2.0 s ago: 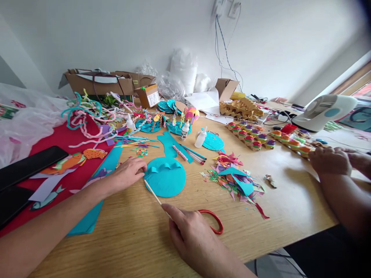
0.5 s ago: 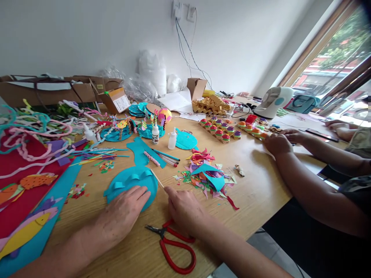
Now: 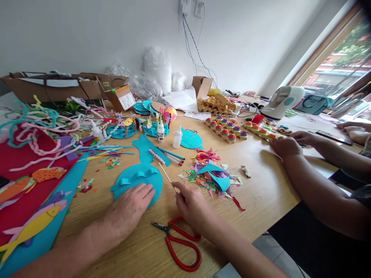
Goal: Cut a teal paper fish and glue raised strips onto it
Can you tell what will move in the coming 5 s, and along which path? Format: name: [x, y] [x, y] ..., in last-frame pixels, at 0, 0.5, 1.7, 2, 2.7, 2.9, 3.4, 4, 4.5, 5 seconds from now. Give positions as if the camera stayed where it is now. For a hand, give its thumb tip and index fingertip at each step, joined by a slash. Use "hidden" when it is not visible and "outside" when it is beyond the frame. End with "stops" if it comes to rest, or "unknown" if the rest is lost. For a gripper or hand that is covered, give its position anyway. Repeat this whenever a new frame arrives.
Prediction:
thin wooden stick: [170, 181] [152, 184] [153, 184] [156, 186] [188, 195] [186, 197] [168, 194] stops
translucent white glue bottle: [177, 138] [177, 138] [177, 138] [177, 138] [177, 138] [177, 138] [177, 138] [177, 137] [162, 171] [132, 221]
left hand: [138, 200]/[154, 194] [137, 203]/[154, 197] [135, 205]/[155, 196] [136, 204]/[154, 196] [133, 205]/[153, 200] [119, 219]/[141, 217] [116, 238]/[139, 231] [111, 235]/[137, 222] [121, 237]/[141, 226] [129, 218]/[147, 206]
right hand: [177, 194]/[168, 187] [167, 206]/[159, 199] [165, 204]/[159, 197] [166, 202]/[157, 194] [198, 209]/[190, 200] [196, 206]/[192, 205] [182, 159]/[180, 162] [174, 143]/[178, 141] [156, 188]/[163, 181] [135, 247]/[144, 212]

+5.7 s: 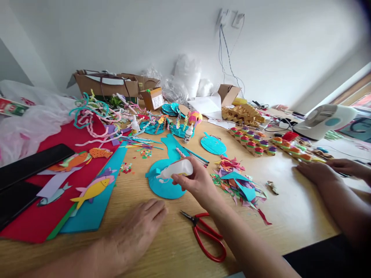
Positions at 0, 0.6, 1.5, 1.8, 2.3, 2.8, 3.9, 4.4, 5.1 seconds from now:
translucent white glue bottle: [177, 170] [160, 172] [158, 172] [158, 172] [155, 174] [158, 170] [155, 171] stops
left hand: [153, 220]/[170, 215] [159, 216]/[165, 199] stops
right hand: [170, 175]/[177, 168] [154, 178]/[163, 177] [151, 177]/[163, 176] [150, 178]/[159, 175] [148, 179]/[157, 177] [151, 175]/[157, 171] [146, 179]/[154, 173] [145, 180]/[154, 175] [145, 180]/[153, 176]

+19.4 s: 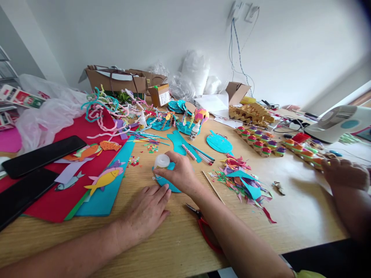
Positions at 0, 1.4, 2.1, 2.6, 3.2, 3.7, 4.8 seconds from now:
translucent white glue bottle: [161, 164] [173, 159] [175, 164] stops
right hand: [152, 170]/[161, 166] [164, 165]/[173, 162] [166, 170]/[174, 167] stops

